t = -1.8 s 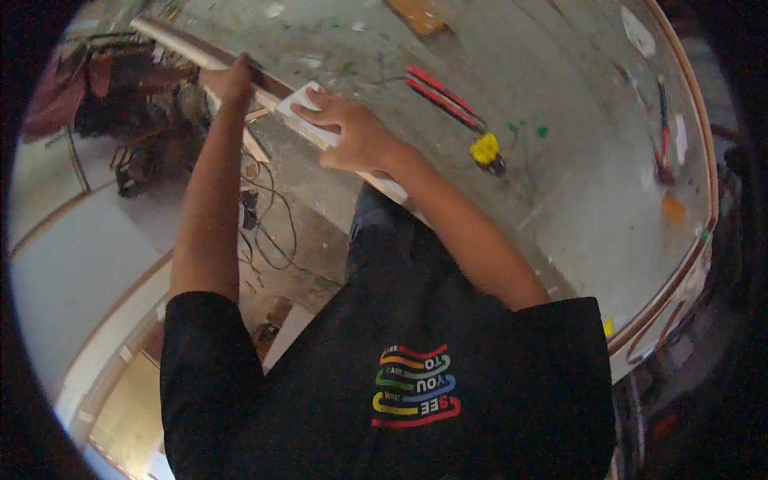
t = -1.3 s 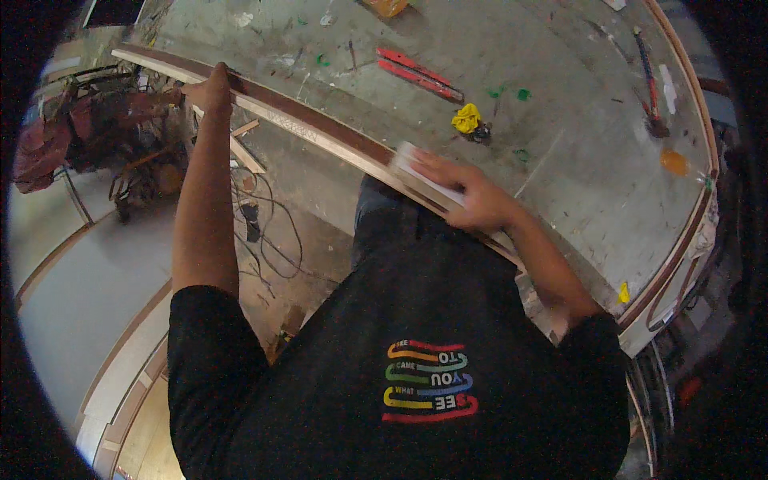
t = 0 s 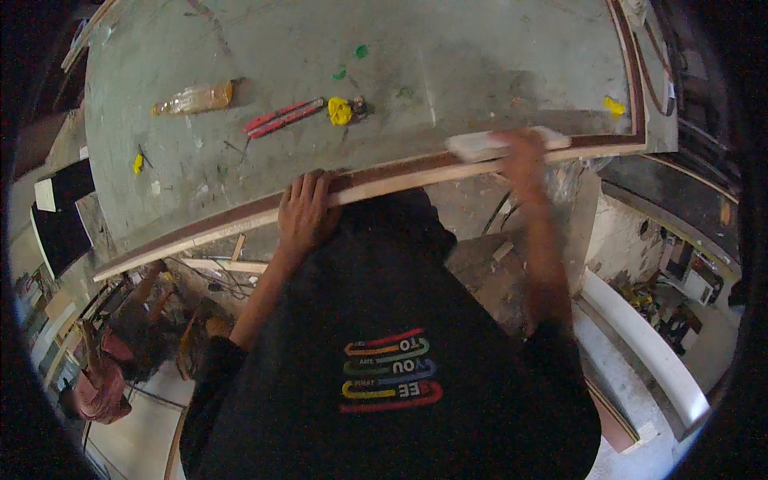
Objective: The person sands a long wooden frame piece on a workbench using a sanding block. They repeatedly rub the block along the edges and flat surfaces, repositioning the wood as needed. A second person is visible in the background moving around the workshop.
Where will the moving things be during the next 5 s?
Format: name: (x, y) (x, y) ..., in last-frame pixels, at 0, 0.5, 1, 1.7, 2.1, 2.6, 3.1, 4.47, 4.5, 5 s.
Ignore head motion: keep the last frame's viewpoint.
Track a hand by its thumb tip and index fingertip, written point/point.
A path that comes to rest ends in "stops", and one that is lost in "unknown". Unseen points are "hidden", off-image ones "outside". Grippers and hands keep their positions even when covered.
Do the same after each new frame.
white sanding block: (509, 144) (418, 154) (401, 164) (408, 162) (450, 149) (404, 157) (537, 137) (613, 131) (617, 131) (589, 131)
long wooden frame: (378, 181) (362, 186) (365, 191) (373, 191) (380, 181) (376, 176) (428, 162) (537, 157) (533, 157) (528, 159)
left hand: (334, 204)/(329, 171) (341, 192)/(304, 155) (343, 194)/(298, 153) (339, 196)/(299, 158) (368, 199)/(367, 143) (360, 192)/(383, 151) (513, 168)/(533, 128) (596, 145)/(606, 123) (599, 144)/(610, 124) (573, 156)/(587, 124)
right hand: (501, 154)/(490, 137) (410, 171)/(392, 152) (408, 180)/(385, 161) (417, 180)/(392, 158) (444, 168)/(431, 150) (595, 148)/(615, 154) (595, 164)/(592, 144) (632, 151)/(630, 141) stops

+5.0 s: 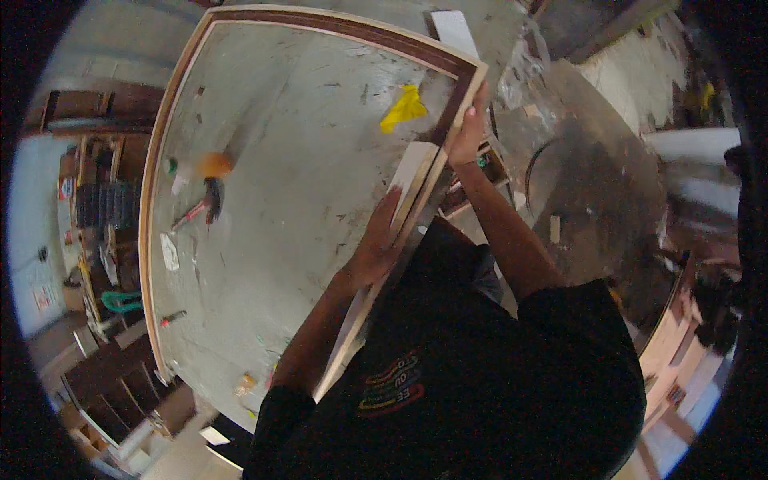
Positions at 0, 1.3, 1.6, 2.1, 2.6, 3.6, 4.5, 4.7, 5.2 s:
white sanding block: (404, 192) (381, 229) (394, 206) (418, 123) (436, 127) (432, 150) (439, 138) (438, 133) (427, 153)
long wooden frame: (347, 338) (333, 351) (333, 353) (334, 373) (330, 365) (339, 355) (331, 370) stops
left hand: (410, 248)/(397, 187) (401, 227)/(383, 211) (414, 208)/(398, 201) (431, 140)/(410, 142) (458, 135)/(444, 126) (444, 188)/(418, 159) (406, 257)/(383, 245) (409, 256)/(386, 242) (409, 244)/(383, 228)
right hand: (473, 107)/(477, 81) (468, 93)/(483, 73) (458, 93)/(480, 75) (458, 100)/(471, 75) (458, 92)/(480, 72) (447, 109)/(454, 82) (420, 192)/(412, 158) (430, 182)/(420, 149) (437, 166)/(414, 148)

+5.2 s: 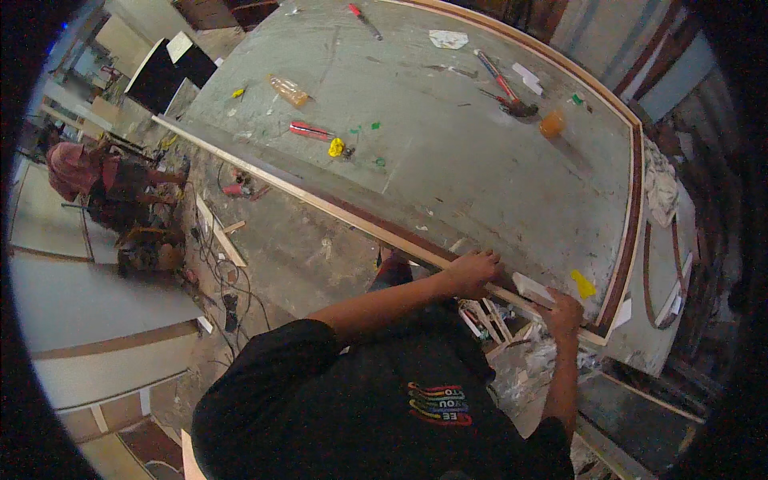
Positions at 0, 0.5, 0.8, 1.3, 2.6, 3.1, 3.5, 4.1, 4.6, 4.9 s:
white sanding block: (548, 300) (560, 301) (539, 294) (537, 293) (470, 260) (335, 193) (316, 182) (296, 173) (237, 151) (215, 140)
long wooden frame: (330, 205) (328, 204) (326, 204) (329, 206) (328, 208) (314, 199) (310, 195) (274, 180) (264, 171) (243, 145)
left hand: (481, 291)/(496, 268) (487, 293)/(501, 264) (488, 296)/(500, 262) (488, 295)/(503, 266) (413, 256)/(413, 223) (331, 234)/(316, 201) (308, 235)/(300, 215) (215, 150)/(207, 155) (177, 127)/(174, 134) (178, 133)/(174, 134)
right hand: (539, 308)/(552, 290) (550, 311)/(568, 297) (533, 309)/(553, 294) (531, 306)/(548, 290) (465, 278)/(463, 245) (328, 202)/(328, 176) (310, 192)/(311, 166) (290, 184)/(291, 160) (227, 169)/(231, 143) (208, 156)/(206, 133)

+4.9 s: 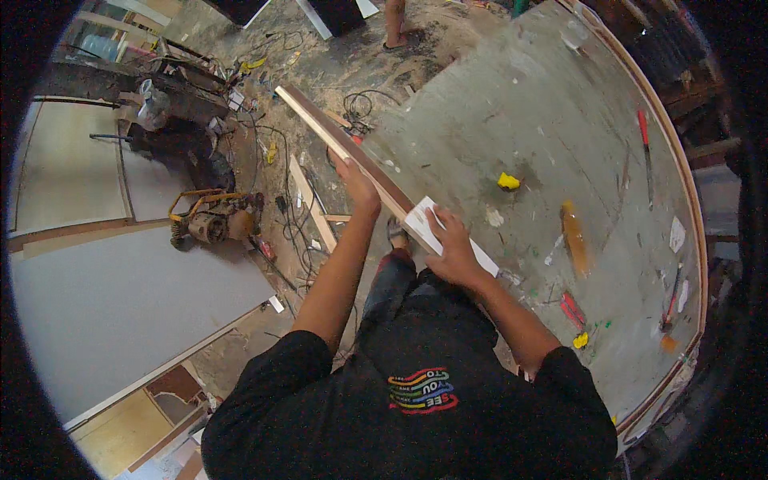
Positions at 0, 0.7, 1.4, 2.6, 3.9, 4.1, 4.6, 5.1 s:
white sanding block: (449, 238) (405, 195) (477, 272) (536, 342) (549, 359) (542, 354) (551, 363) (532, 340)
long wooden frame: (510, 300) (505, 326) (545, 369) stops
left hand: (349, 157)/(330, 145) (362, 163)/(369, 150) (448, 267)/(482, 262) (519, 346)/(544, 334) (534, 360)/(553, 351) (527, 354)/(547, 346) (534, 368)/(556, 358) (510, 343)/(537, 331)
right hand: (428, 256)/(428, 210) (386, 213)/(386, 166) (554, 363)/(562, 381) (556, 388)/(559, 392) (550, 393)/(556, 391) stops

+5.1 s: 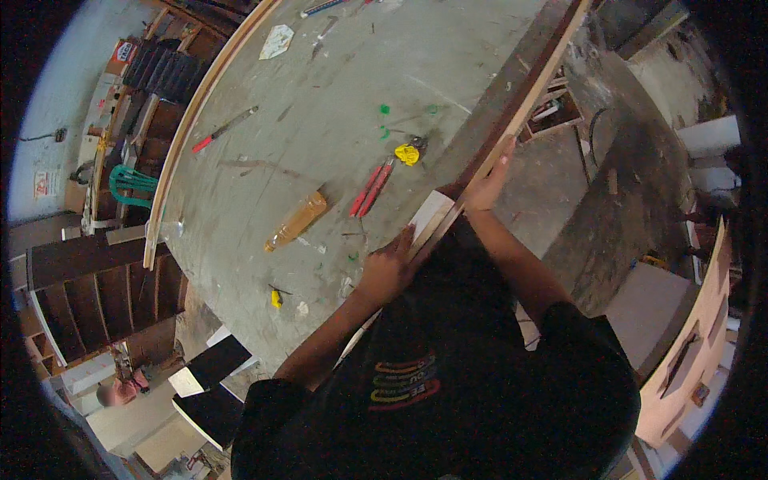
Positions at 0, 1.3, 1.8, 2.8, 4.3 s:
white sanding block: (421, 229) (450, 189) (438, 205) (414, 232) (450, 182)
left hand: (423, 264)/(408, 226) (455, 224)/(438, 180) (443, 243)/(426, 201) (419, 250)/(409, 226) (446, 203)/(435, 193)

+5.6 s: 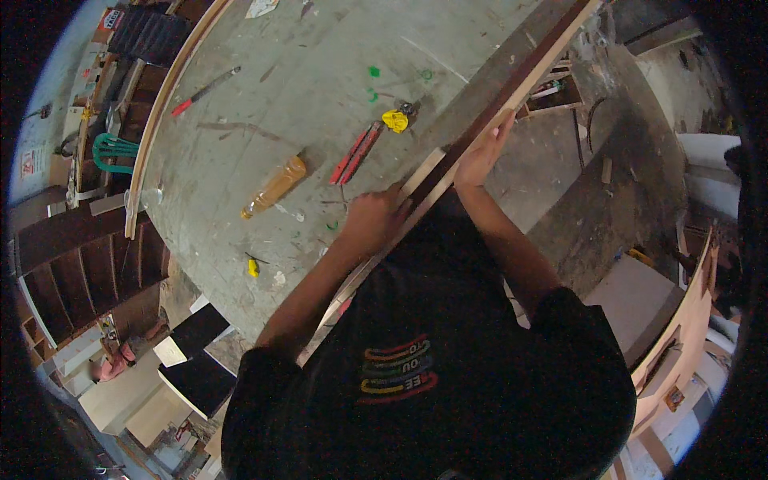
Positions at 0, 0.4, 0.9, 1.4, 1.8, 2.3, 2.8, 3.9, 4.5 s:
white sanding block: (410, 185) (461, 121) (395, 207) (414, 194) (519, 70) (467, 132) (516, 74) (545, 36) (568, 11)
long wooden frame: (457, 157) (462, 153) (466, 149) (468, 142) (466, 159) (459, 172) (456, 158) (465, 148) (483, 123)
left hand: (410, 205)/(400, 185) (454, 146)/(445, 135) (396, 226)/(392, 196) (404, 241)/(358, 208) (466, 186)/(438, 160) (468, 175)/(424, 167) (487, 134)/(456, 136) (505, 89)/(483, 107) (520, 91)/(499, 93)
right hand: (496, 128)/(511, 113) (494, 127)/(510, 111) (405, 204)/(391, 171) (437, 183)/(423, 179) (543, 70)/(512, 62) (508, 130)/(459, 132) (551, 71)/(507, 73) (573, 32)/(536, 37) (585, 15)/(561, 15)

